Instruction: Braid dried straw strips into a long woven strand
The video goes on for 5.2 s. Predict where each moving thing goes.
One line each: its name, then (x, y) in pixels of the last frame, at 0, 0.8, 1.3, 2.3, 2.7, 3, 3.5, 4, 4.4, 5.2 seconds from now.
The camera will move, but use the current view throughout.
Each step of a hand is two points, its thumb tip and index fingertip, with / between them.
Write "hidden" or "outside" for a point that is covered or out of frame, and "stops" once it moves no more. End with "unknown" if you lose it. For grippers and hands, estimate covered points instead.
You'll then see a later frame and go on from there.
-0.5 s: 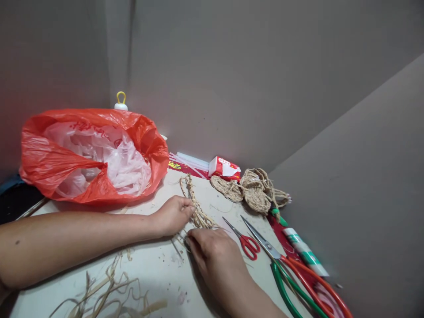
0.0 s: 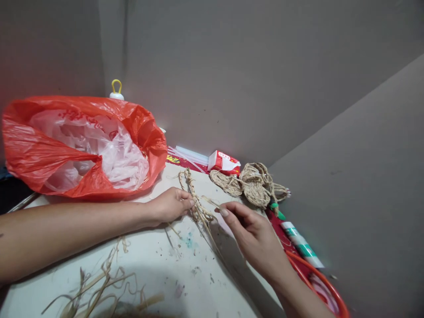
right hand: (221, 210)/(218, 215) (206, 191)/(203, 196) (236, 187)/(230, 201) (201, 213)/(211, 230) (205, 208)/(204, 212) (203, 205)/(211, 216) (218, 199)/(217, 212) (214, 209)/(210, 216) (207, 210)/(204, 214) (201, 209)/(200, 220)

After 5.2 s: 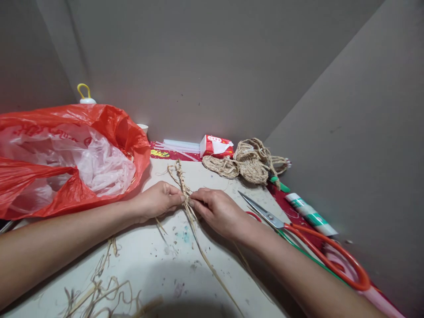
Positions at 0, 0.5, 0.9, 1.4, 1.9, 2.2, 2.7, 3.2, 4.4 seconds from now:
left hand: (190, 198)/(174, 207) (191, 198)/(176, 208) (193, 200)/(185, 210) (190, 201)/(180, 214) (186, 203)/(180, 216) (183, 204)/(182, 216) (185, 205)/(183, 214) (185, 202)/(179, 209) (186, 200)/(189, 206)
right hand: (190, 202)/(191, 214) (191, 203)/(198, 214) (194, 205)/(198, 210) (192, 202)/(192, 215) (193, 208)/(193, 214) (184, 210)/(186, 221) (189, 219)/(186, 222) (198, 194)/(197, 198) (183, 199)/(185, 210)

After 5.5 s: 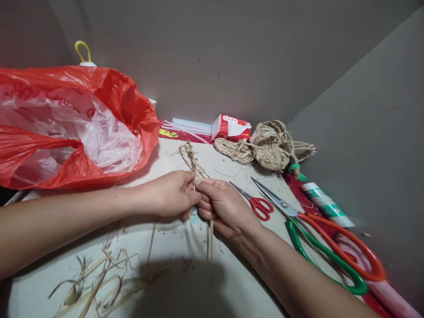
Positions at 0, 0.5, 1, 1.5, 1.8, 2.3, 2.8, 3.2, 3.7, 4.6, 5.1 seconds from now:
left hand: (198, 194)/(200, 198) (199, 183)/(197, 194) (192, 183)/(193, 195) (196, 185)/(191, 193) (197, 184)/(190, 195) (198, 185)/(189, 193) (202, 179)/(192, 187) (203, 181)/(196, 192) (201, 182)/(194, 190) (187, 208)/(195, 188) (198, 235)/(200, 233)
right hand: (192, 180)/(205, 196) (192, 181)/(198, 193) (193, 188)/(197, 200) (195, 189)/(201, 203) (198, 188)/(203, 200) (189, 196)/(188, 207) (212, 177)/(219, 206) (193, 177)/(202, 193) (195, 180)/(209, 195) (197, 181)/(211, 195) (200, 177)/(203, 189)

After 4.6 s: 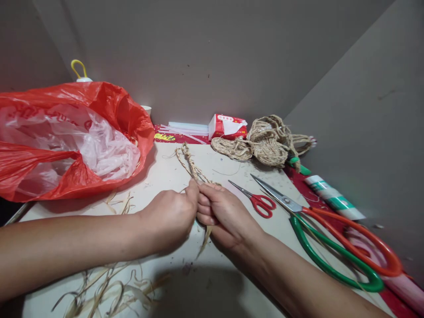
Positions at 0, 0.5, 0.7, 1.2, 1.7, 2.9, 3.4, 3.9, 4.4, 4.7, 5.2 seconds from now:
braided straw strand: (195, 174) (196, 176) (189, 154) (191, 172) stops
left hand: (185, 211)/(193, 190) (195, 237)/(199, 235) (202, 190)/(207, 190) (199, 180)/(196, 193) (198, 184)/(194, 194) (188, 187)/(187, 198) (194, 189)/(192, 193) (190, 185)/(190, 195) (195, 185)/(183, 192) (198, 185)/(190, 195) (195, 187)/(187, 193)
right hand: (192, 183)/(208, 196) (194, 178)/(199, 191) (194, 177)/(201, 190) (190, 181)/(199, 194) (189, 185)/(195, 195) (187, 189)/(193, 198) (189, 188)/(197, 196) (189, 188)/(196, 198) (194, 191)/(194, 201) (196, 189)/(198, 202) (186, 199)/(185, 207)

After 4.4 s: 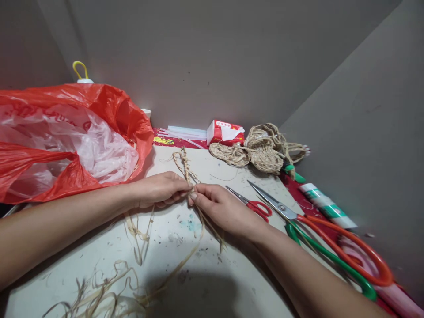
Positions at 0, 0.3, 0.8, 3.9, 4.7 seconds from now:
left hand: (193, 190)/(181, 197) (196, 191)/(188, 200) (193, 193)/(185, 198) (373, 187)/(374, 169) (160, 213)/(152, 209)
right hand: (192, 196)/(192, 206) (194, 195)/(196, 207) (184, 205)/(183, 213) unknown

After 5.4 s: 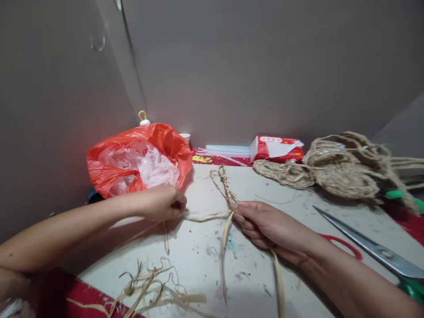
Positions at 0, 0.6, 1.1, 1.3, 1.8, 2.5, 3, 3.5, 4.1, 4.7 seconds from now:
loose dried straw strip: (179, 299) (179, 299) (179, 299) (200, 301) (164, 257) (160, 215) (189, 215) (201, 225) (198, 225) (206, 240)
left hand: (178, 213)/(178, 219) (149, 188)/(151, 189) (171, 237)/(174, 238) (190, 309)/(189, 307) (191, 243)/(189, 236) (160, 201)/(157, 200) (209, 205)/(207, 206) (231, 214)/(224, 213) (230, 210)/(226, 211) (233, 217)/(238, 219)
right hand: (229, 205)/(247, 223) (226, 207)/(245, 224) (226, 208)/(245, 225) (226, 208)/(245, 225) (228, 207)/(247, 226) (225, 207)/(243, 224) (227, 204)/(244, 221) (228, 204)/(245, 220) (224, 204)/(239, 222) (222, 202)/(237, 224)

